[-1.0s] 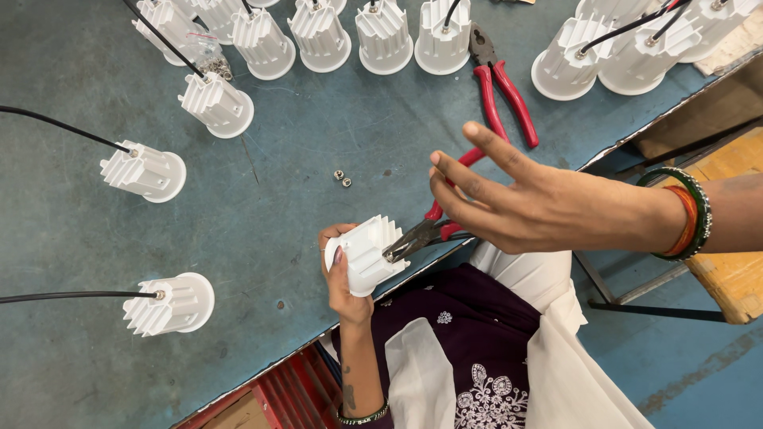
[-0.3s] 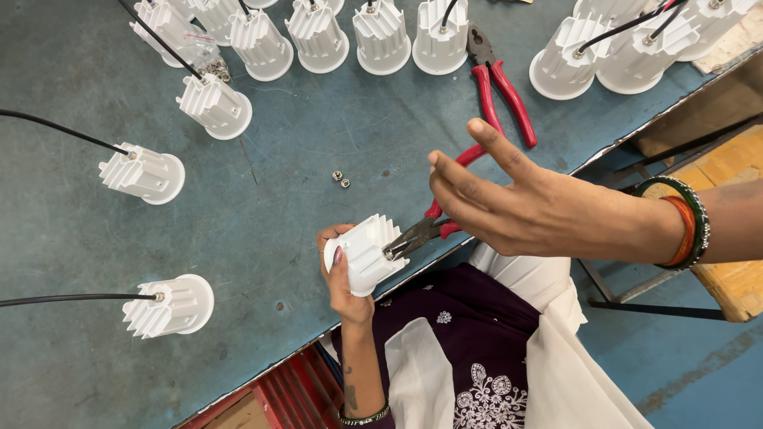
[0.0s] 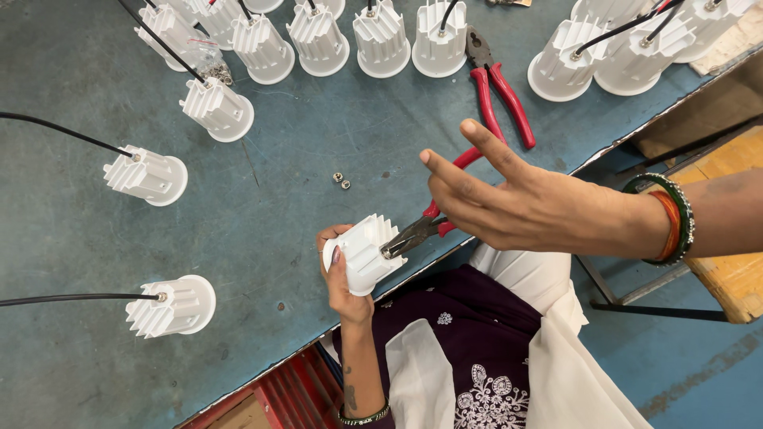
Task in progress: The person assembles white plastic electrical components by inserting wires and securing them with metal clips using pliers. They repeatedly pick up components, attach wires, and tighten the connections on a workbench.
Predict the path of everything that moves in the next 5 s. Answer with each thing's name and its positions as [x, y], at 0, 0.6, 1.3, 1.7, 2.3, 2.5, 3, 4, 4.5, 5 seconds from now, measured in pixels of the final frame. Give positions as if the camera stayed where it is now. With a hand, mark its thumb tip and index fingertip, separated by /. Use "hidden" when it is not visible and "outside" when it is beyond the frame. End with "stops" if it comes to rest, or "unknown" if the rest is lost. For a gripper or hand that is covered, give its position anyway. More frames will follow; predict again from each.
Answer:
white plastic light housing with black cable: [365, 255] [372, 259] [374, 242] [378, 226] [394, 220] [398, 217] [403, 212] stops
red-handled needle-nose pliers: [432, 220] [453, 256] [499, 218] [515, 219] [459, 185] [463, 172] [442, 171] [426, 187] stops
left hand: [336, 253]/[347, 230] [350, 263]/[351, 233] [394, 252]/[353, 227] [399, 246]/[357, 188] [425, 229]/[377, 192] [430, 226]/[380, 189] [435, 225]/[383, 186] stops
right hand: [473, 199]/[457, 177] [488, 236]/[485, 213] [498, 250]/[503, 224] [515, 243]/[524, 219] [532, 177]/[509, 169] [530, 167]/[505, 152] [500, 138]/[499, 147] [475, 156]/[460, 143] [493, 174]/[462, 154] [487, 167]/[477, 150]

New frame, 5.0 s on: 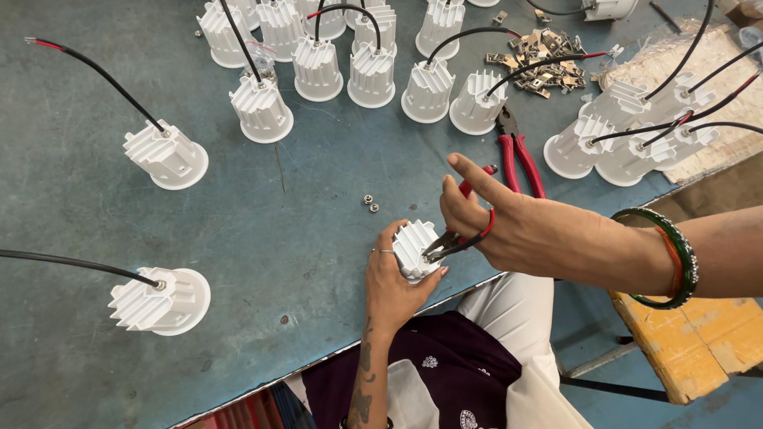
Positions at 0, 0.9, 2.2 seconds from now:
red-handled needle-nose pliers: [460, 231] [473, 232] [506, 221]
left hand: [444, 269]/[404, 223] [444, 266]/[401, 221] [430, 273]/[383, 229]
right hand: [518, 220]/[511, 204] [498, 249]/[507, 240] [541, 232]/[539, 209]

